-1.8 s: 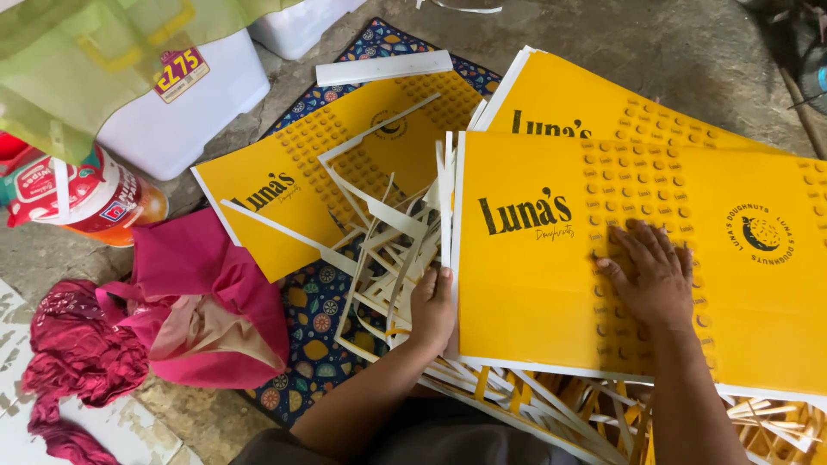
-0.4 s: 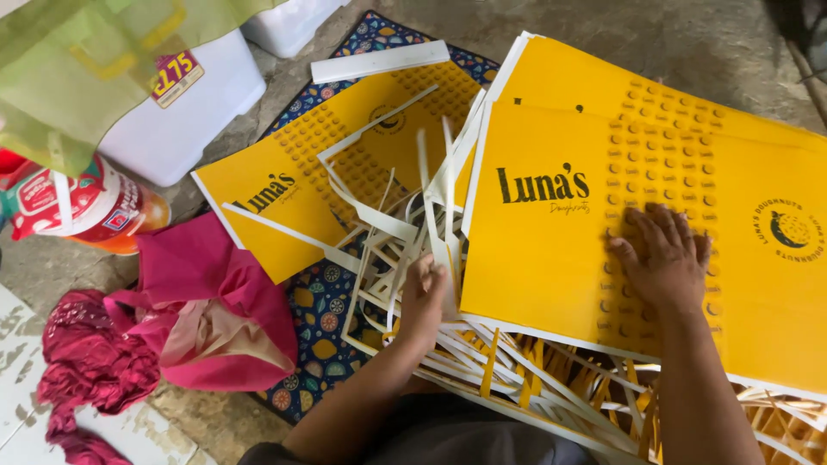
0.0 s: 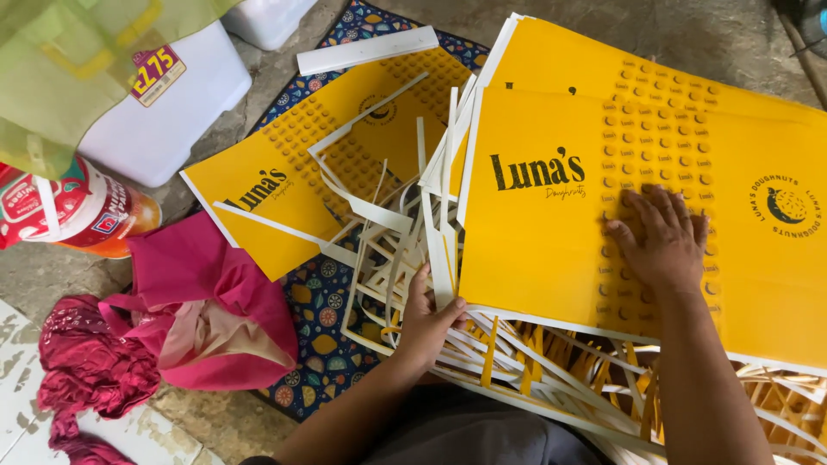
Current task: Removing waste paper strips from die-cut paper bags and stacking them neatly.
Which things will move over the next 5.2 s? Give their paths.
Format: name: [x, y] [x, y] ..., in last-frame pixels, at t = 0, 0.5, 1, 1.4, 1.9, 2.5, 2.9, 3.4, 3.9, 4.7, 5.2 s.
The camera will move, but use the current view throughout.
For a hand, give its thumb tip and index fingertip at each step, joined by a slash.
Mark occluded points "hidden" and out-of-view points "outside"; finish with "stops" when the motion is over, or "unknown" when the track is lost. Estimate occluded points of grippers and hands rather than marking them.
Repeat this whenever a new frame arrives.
yellow Luna's die-cut paper bag sheet: [704, 226] [708, 221] [716, 232] [730, 228] [734, 227] [738, 229] [728, 247] [713, 251] [688, 258] [665, 262] [659, 261]
long white waste paper strip: [640, 340] [640, 340] [648, 347] [663, 337] [670, 335] [690, 340] [683, 367] [674, 368] [643, 379] [652, 427] [629, 417]
left hand: [462, 301]/[429, 264] [469, 300]/[431, 253] [558, 215]/[554, 166] [596, 196]/[586, 156] [598, 197]/[586, 156] [601, 200]/[590, 159] [590, 216]/[580, 172] [572, 218]/[575, 173] [695, 272]/[696, 217] [714, 303]/[714, 247] [695, 300]/[701, 248]
right hand: [612, 222]/[626, 193] [631, 225]/[642, 201] [538, 325]/[514, 334] [542, 319]/[530, 320] [551, 305]/[529, 306] [603, 316]/[582, 331] [660, 346]/[635, 352] [734, 382]/[702, 367] [676, 381]/[655, 390] [721, 438]/[693, 425] outside

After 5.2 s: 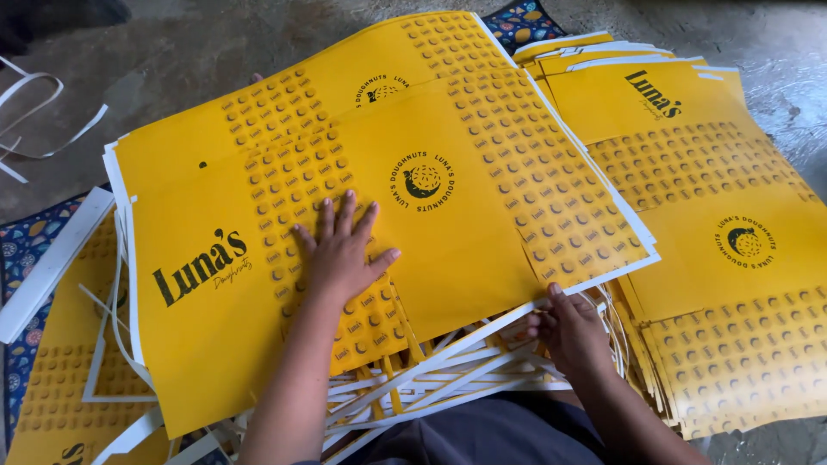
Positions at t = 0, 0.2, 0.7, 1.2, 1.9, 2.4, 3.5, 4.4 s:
yellow Luna's die-cut paper bag sheet: [368, 232] [367, 235] [351, 249] [337, 264] [337, 273] [341, 274] [341, 257] [337, 259]
long white waste paper strip: [485, 331] [485, 341] [479, 355] [502, 392] [523, 409] [532, 415] [592, 265] [611, 240]
left hand: [397, 247]/[373, 203] [396, 248]/[372, 205] [375, 273]/[360, 220] [351, 296]/[343, 239] [354, 290]/[345, 247] [355, 287]/[352, 251] [423, 271]/[404, 224] [422, 272]/[403, 226]
right hand: [553, 288]/[549, 304] [548, 293]/[544, 303] [600, 307]/[583, 305] [612, 352]/[608, 355] [597, 301]/[585, 307] [613, 316]/[610, 310] [582, 216]/[576, 227] [631, 197]/[620, 206]

